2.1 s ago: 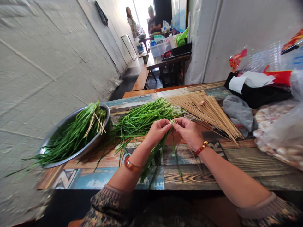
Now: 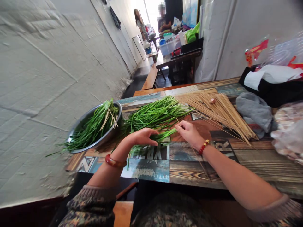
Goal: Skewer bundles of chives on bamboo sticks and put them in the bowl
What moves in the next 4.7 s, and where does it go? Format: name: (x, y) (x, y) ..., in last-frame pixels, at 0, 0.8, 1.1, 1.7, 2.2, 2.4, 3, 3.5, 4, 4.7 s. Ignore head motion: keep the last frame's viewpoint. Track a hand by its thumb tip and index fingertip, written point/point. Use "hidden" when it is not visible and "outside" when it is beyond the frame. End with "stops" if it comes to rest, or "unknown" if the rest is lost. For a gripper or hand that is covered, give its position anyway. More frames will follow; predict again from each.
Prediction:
left hand: (157, 145)/(160, 138) (159, 122)/(162, 121) (163, 126)/(164, 127) (171, 127)/(173, 126) (172, 129)/(173, 130) (169, 125)/(171, 127) (161, 126)/(163, 128) (169, 124)/(172, 123) (172, 126)/(174, 127) (172, 126)/(174, 127)

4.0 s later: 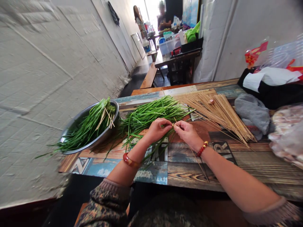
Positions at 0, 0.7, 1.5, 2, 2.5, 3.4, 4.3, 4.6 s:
bamboo skewer: (191, 149) (191, 149) (192, 147) (193, 146) (199, 142) (198, 148) (193, 146) (192, 146)
small bundle of green chives: (157, 142) (158, 141) (159, 143) (161, 147) (166, 139) (160, 146) (162, 142) (162, 143)
left hand: (171, 127)/(173, 128) (171, 127)/(173, 128) (169, 121)/(171, 123) (165, 115)/(170, 110) (183, 115)/(185, 114) (159, 95)/(159, 91) (171, 127)/(170, 129) (171, 128)/(170, 131)
right hand: (174, 126)/(174, 129) (174, 125)/(175, 128) (176, 126)/(177, 130) (174, 130)/(176, 132) (179, 124)/(181, 127) (177, 124)/(179, 127) (178, 121)/(180, 124) (177, 122)/(179, 124)

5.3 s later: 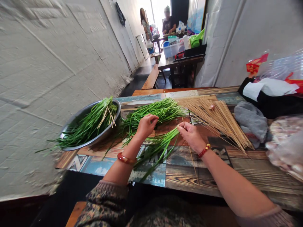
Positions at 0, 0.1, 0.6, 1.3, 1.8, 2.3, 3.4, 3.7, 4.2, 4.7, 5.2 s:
bamboo skewer: (190, 150) (190, 150) (190, 148) (189, 148) (189, 147) (187, 147) (188, 146) (187, 146) (184, 146) stops
left hand: (158, 121)/(159, 120) (157, 120)/(159, 119) (166, 126)/(166, 126) (176, 127)/(175, 131) (178, 130)/(174, 131) (178, 132)/(173, 132) (175, 131)/(176, 136) (173, 131)/(175, 136) (173, 132)/(174, 138) (171, 130)/(175, 136) (170, 129)/(174, 132)
right hand: (177, 126)/(177, 129) (178, 127)/(177, 130) (177, 127)/(177, 129) (179, 125)/(178, 128) (178, 125)/(178, 128) (176, 125)/(178, 130) (175, 125)/(175, 129) (173, 127)/(174, 131) (169, 130)/(169, 132) (171, 130)/(170, 130) (170, 129)/(171, 130)

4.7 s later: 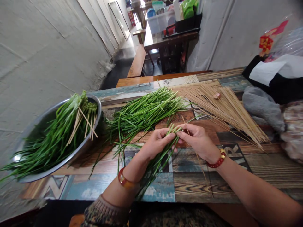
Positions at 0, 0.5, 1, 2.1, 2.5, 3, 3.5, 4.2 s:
left hand: (178, 135)/(182, 140) (175, 132)/(179, 134) (177, 135)/(177, 139) (181, 140)/(178, 144) (181, 137)/(177, 141) (175, 132)/(176, 137) (174, 132)/(178, 133) (176, 135)/(176, 138)
right hand: (176, 133)/(174, 132) (176, 132)/(175, 133) (174, 134)/(176, 134) (179, 131)/(181, 131) (187, 122)/(189, 123) (177, 128)/(178, 131) (178, 129)/(176, 129) (176, 129)/(176, 134)

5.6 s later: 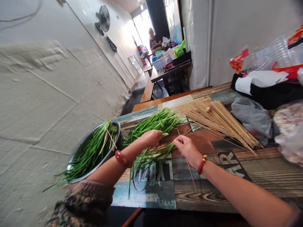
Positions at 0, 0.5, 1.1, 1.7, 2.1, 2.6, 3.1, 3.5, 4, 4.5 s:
small bundle of green chives: (152, 155) (157, 158) (156, 164) (152, 165) stops
left hand: (166, 139)/(161, 143) (163, 138)/(167, 135) (171, 148)/(173, 153) (166, 142)/(168, 148) (166, 143)/(167, 147) stops
right hand: (173, 142)/(176, 145) (174, 139)/(179, 142) (170, 142)/(173, 147) (176, 139)/(172, 139) (172, 148)/(169, 150) stops

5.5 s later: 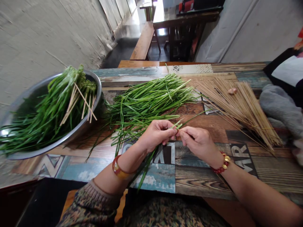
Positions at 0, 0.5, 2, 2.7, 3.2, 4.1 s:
left hand: (181, 130)/(176, 136) (179, 129)/(176, 131) (177, 126)/(175, 130) (177, 126)/(174, 129) (178, 128)/(174, 130) (179, 132)/(174, 134)
right hand: (181, 133)/(180, 142) (180, 133)/(179, 136) (181, 133)/(175, 134) (181, 133)/(175, 133) (181, 133)/(175, 134) (180, 133)/(179, 138)

